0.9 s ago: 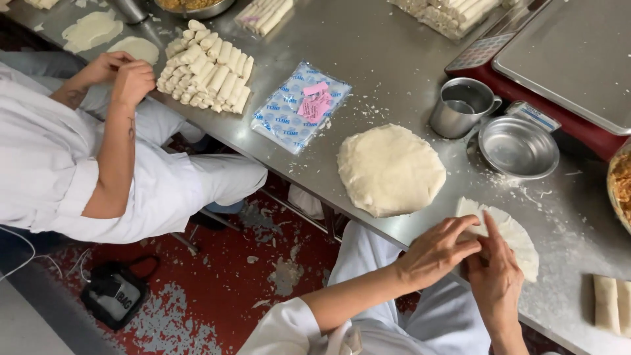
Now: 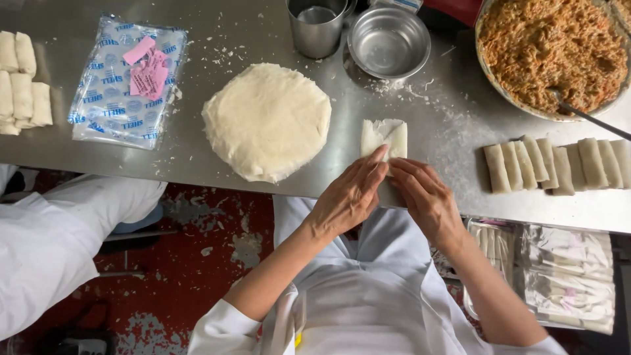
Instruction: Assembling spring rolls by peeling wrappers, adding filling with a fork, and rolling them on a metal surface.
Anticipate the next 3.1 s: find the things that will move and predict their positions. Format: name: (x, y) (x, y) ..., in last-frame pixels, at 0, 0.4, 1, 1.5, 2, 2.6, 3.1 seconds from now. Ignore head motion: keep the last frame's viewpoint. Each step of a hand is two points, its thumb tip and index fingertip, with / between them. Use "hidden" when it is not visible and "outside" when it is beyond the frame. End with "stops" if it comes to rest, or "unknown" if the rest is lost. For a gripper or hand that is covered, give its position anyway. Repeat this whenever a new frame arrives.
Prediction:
white spring roll wrapper with filling: (385, 147) (385, 148) (380, 143) (376, 135) (386, 150) (393, 137) (396, 136)
left hand: (380, 182)/(392, 166) (389, 189)/(391, 164) (387, 186)/(389, 162) (386, 188)/(386, 165) (375, 187)/(387, 150) (373, 167)/(387, 150) (376, 130)/(381, 137)
right hand: (390, 180)/(386, 174) (372, 84)/(382, 66) (388, 170)/(384, 123) (364, 156)/(354, 134) (390, 183)/(391, 164) (402, 169)/(394, 152) (408, 141)/(400, 134)

